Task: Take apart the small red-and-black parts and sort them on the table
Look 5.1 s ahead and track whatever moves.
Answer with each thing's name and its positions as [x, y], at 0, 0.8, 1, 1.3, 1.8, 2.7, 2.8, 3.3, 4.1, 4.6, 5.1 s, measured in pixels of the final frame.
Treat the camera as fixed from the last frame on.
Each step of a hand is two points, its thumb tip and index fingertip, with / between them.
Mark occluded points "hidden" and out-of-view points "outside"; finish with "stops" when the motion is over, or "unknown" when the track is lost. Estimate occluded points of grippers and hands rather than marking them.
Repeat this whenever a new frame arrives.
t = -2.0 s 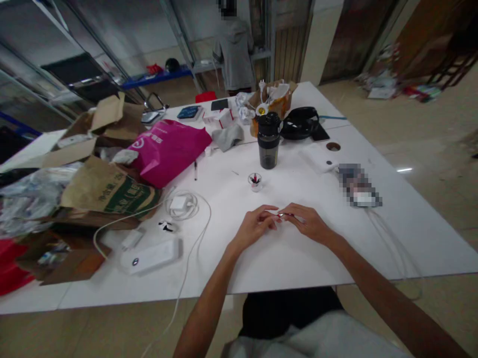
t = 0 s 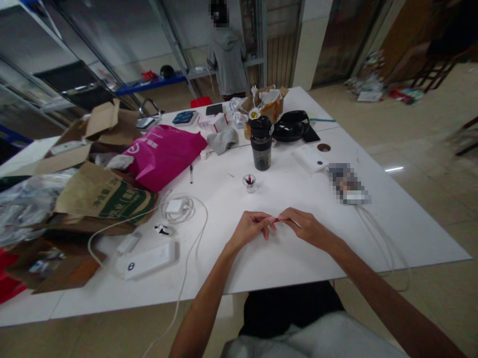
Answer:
red connector sleeve: [274, 221] [269, 216] [254, 204] [245, 202] [245, 204] stops
small metal plug insert: [279, 220] [285, 210] [291, 200] [288, 198] stops
left hand: [277, 219]/[275, 226] [271, 212]/[272, 217] [255, 202]/[256, 197] [255, 208]/[249, 196] [252, 211]/[249, 200] [250, 213]/[251, 202] [250, 213]/[251, 201] [237, 201]/[237, 201] [231, 197]/[232, 196] [233, 198]/[234, 197] [246, 183]/[247, 181]
right hand: [283, 222]/[278, 224] [284, 210]/[282, 210] [292, 201]/[294, 203] [290, 201]/[288, 202] [299, 200]/[297, 192] [345, 202]/[361, 187] [343, 201]/[357, 185] [352, 210]/[356, 199] stops

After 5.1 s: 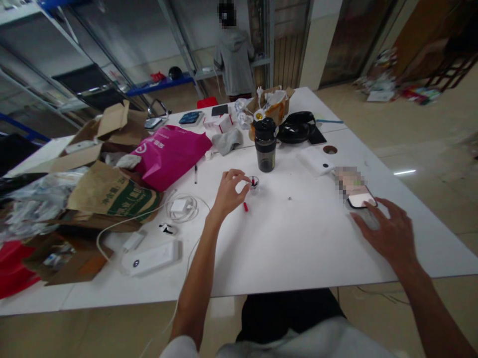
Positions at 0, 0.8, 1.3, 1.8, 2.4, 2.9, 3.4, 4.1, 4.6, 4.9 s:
red connector sleeve: hidden hidden [250, 182] [241, 176] [225, 203] [234, 203] [246, 208] [248, 209] [249, 210] [242, 206]
left hand: [249, 184]/[250, 183] [251, 184]/[251, 185] [248, 181]/[248, 182] [236, 170]/[233, 175] [224, 184]/[224, 199] [234, 191]/[240, 199] [245, 197]/[255, 207] [252, 205]/[248, 212] [248, 199]/[258, 207] [255, 205]/[248, 208]

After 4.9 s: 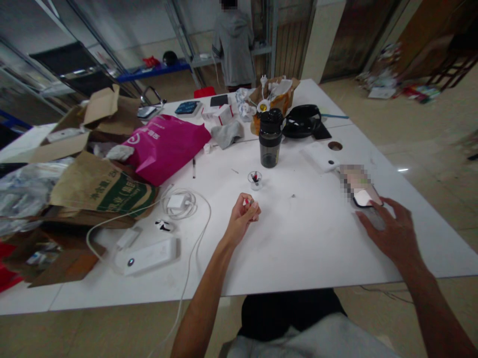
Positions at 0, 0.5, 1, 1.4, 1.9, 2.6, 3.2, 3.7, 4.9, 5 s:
red connector sleeve: [246, 204] [253, 209] [246, 202] [246, 207] [240, 206] [273, 200] [294, 196] [293, 197] [253, 195] [253, 194]
small metal plug insert: hidden hidden hidden [261, 202] [257, 203] [297, 196] hidden hidden [297, 196] [297, 196]
left hand: [260, 203]/[252, 205] [254, 196]/[258, 209] [259, 202]/[252, 204] [260, 201]/[260, 206] [257, 201]/[252, 202] [297, 197]/[297, 194] [295, 197]/[295, 193] [294, 197]/[294, 193] [255, 192]/[255, 183] [252, 190]/[251, 184]
right hand: [359, 213]/[368, 203] [357, 214]/[380, 194] [351, 209]/[378, 187] [357, 209]/[369, 194] [359, 213]/[367, 202] [358, 212]/[367, 199] [359, 213]/[366, 199] [359, 213]/[366, 198] [354, 210]/[372, 191] [357, 210]/[370, 194]

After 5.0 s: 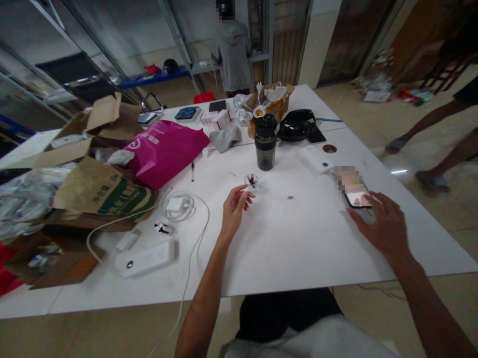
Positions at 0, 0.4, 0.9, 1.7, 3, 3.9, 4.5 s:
left hand: [247, 193]/[247, 187] [240, 189]/[240, 191] [252, 193]/[243, 187] [263, 205]/[258, 192] [245, 192]/[242, 186] [244, 179]/[249, 181] [245, 172]/[244, 174]

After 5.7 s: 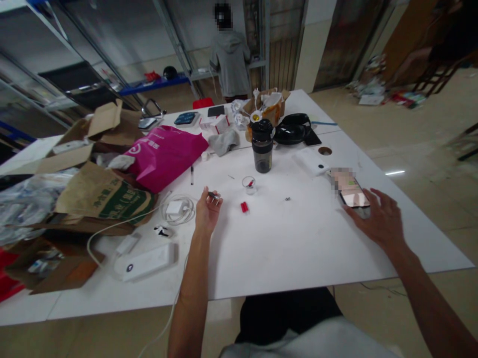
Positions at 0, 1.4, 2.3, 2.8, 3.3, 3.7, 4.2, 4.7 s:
black connector sleeve: [212, 195] [216, 197] [219, 201] [222, 198] [232, 200] [249, 204] [270, 208] [279, 201]
small metal plug insert: hidden hidden hidden hidden hidden hidden [287, 205] [295, 199]
left hand: [207, 183]/[209, 193] [217, 187]/[220, 190] [222, 190]/[215, 196] [221, 187]/[224, 195] [231, 191]/[237, 193] [254, 199]/[251, 203] [292, 206]/[287, 207] [299, 199]/[292, 198]
right hand: [346, 207]/[362, 189] [352, 208]/[359, 200] [354, 209]/[357, 206] [353, 208]/[358, 205] [354, 208]/[359, 204] [354, 208]/[359, 204] [355, 207]/[361, 203] [348, 206]/[367, 189]

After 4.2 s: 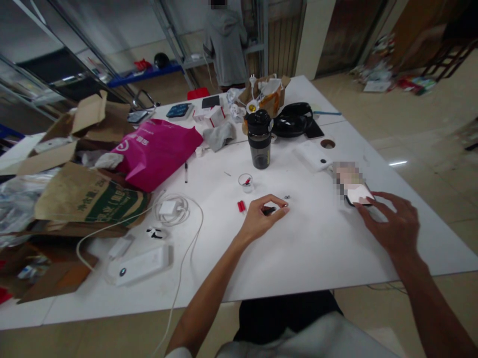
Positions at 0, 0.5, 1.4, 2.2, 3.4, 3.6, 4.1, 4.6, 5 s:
black connector sleeve: [268, 210] [278, 201] [285, 192] [292, 192] [287, 192] [276, 194] [242, 203] [243, 202] [248, 202]
small metal plug insert: [287, 206] [296, 199] [298, 193] [298, 195] [294, 195] stops
left hand: [292, 207]/[286, 208] [299, 199]/[292, 198] [299, 195]/[299, 193] [293, 198]/[298, 196] [293, 194]/[296, 191] [285, 185]/[287, 179] [243, 207]/[244, 198] [247, 212]/[244, 199] [244, 208]/[247, 206]
right hand: [359, 205]/[366, 200] [352, 204]/[373, 186] [343, 205]/[359, 182] [340, 203]/[361, 181] [340, 203]/[363, 181] [339, 203]/[363, 181] [350, 202]/[361, 190] [361, 203]/[362, 201] [359, 203]/[362, 201]

